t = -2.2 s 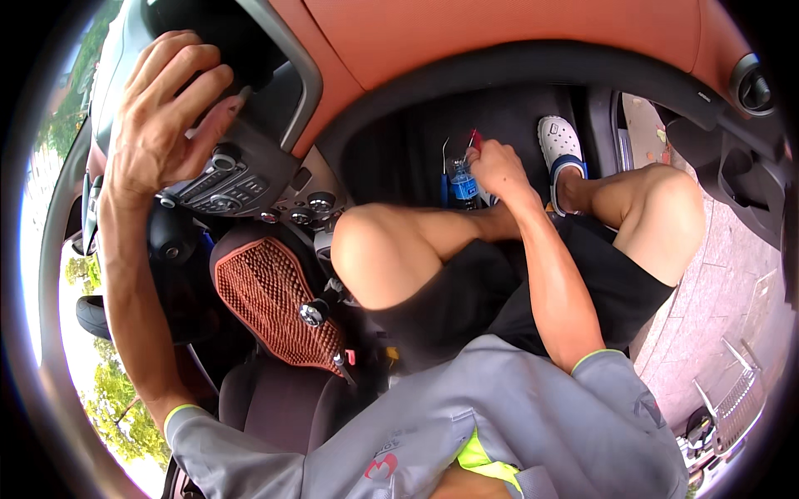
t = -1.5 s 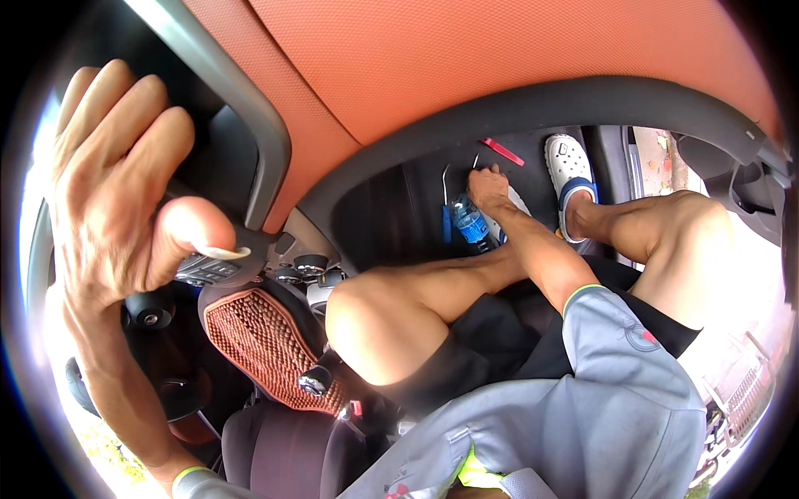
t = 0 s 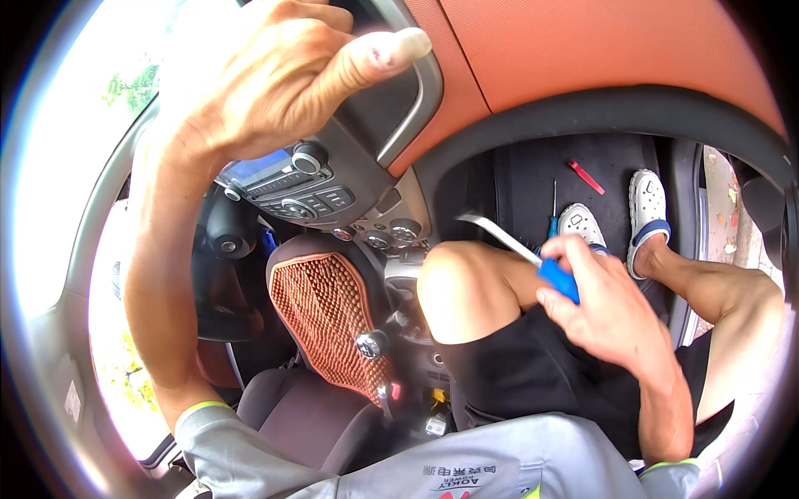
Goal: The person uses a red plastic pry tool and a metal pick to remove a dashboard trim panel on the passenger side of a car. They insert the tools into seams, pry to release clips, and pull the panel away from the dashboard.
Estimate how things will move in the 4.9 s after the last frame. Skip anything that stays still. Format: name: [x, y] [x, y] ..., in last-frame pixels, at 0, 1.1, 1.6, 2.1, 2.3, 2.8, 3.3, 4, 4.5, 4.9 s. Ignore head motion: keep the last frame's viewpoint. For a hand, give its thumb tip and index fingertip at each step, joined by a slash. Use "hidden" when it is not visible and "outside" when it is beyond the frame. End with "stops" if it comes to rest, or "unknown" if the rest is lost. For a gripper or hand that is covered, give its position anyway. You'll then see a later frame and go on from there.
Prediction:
blue-handled forked metal pry tool: [531, 256] [469, 207] [485, 167] [460, 133] [454, 130] [503, 151] [463, 162] [478, 195] [478, 174] [470, 192]
left hand: [395, 74]/[336, 75] [390, 77]/[355, 67] [398, 68]/[369, 55] [372, 52]/[350, 42] [368, 80]/[364, 45] [507, 131]/[478, 95] [407, 207]/[399, 187] [410, 167]/[447, 149] [410, 142]/[456, 145] [410, 153]/[460, 165]
right hand: [549, 287]/[556, 257] [487, 262]/[520, 219] [503, 202]/[539, 199] [499, 139]/[561, 166] [483, 115]/[534, 127] [519, 180]/[532, 143] [548, 229]/[511, 147] [530, 221]/[520, 174] [560, 196]/[522, 136] [552, 205]/[524, 141]

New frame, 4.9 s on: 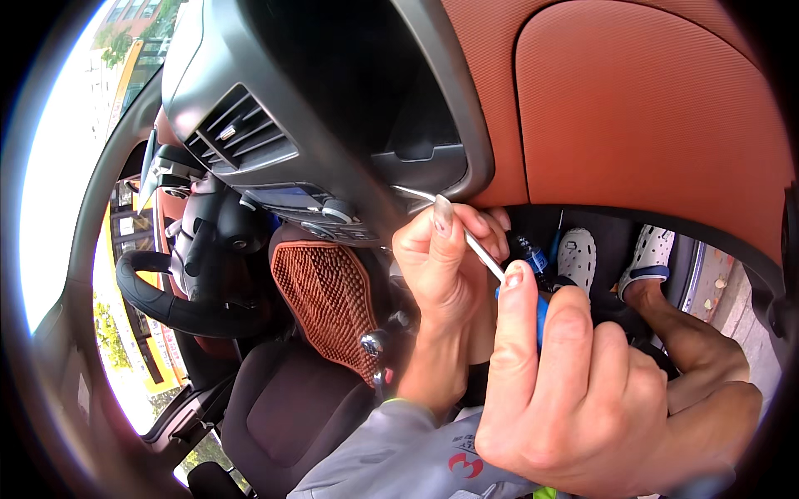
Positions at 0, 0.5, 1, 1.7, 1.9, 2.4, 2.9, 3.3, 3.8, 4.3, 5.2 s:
blue-handled forked metal pry tool: [491, 263] [502, 249] [479, 274] [484, 265] [488, 294] [582, 249] [572, 215] [560, 232] [656, 224] outside outside
gray dashboard trim panel with air vents: [265, 168] [265, 168] [265, 168] [265, 168] [265, 168] [265, 168] [265, 168] [265, 168] [265, 168] [263, 149] [268, 151]
left hand: [442, 218]/[485, 226] [441, 212]/[497, 216] [463, 234]/[524, 238] [450, 229]/[486, 222] [423, 226]/[448, 214] [363, 245]/[394, 201] [352, 255]/[390, 218] [359, 251]/[387, 230] [274, 244]/[285, 232] outside outside
right hand: [557, 315]/[551, 267] [563, 306]/[553, 249] [516, 349]/[510, 280] [521, 339]/[513, 299] [509, 335]/[511, 306] [592, 275]/[600, 259] [576, 227]/[581, 219] [564, 250]/[567, 234] [674, 300]/[685, 225] [604, 72]/[596, 9] unknown

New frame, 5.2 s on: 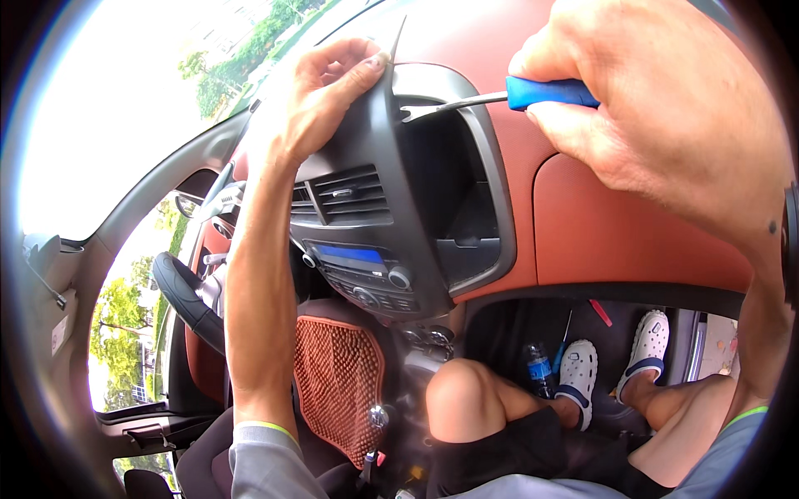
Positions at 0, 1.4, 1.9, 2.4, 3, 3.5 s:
blue-handled forked metal pry tool: [497, 97] [494, 92] [511, 79] [496, 85] [494, 98] [504, 102]
gray dashboard trim panel with air vents: [350, 218] [354, 216] [366, 208] [362, 206] [353, 214] [353, 214]
left hand: [378, 61]/[375, 60] [382, 67]/[378, 65] [380, 67]/[378, 60] [394, 59]/[384, 59] [394, 65]/[389, 67] [396, 68]/[392, 66]
right hand: [560, 92]/[552, 64] [566, 85]/[565, 46] [577, 125]/[580, 79] [563, 124]/[567, 76] [562, 127]/[568, 75] [552, 128]/[556, 72]

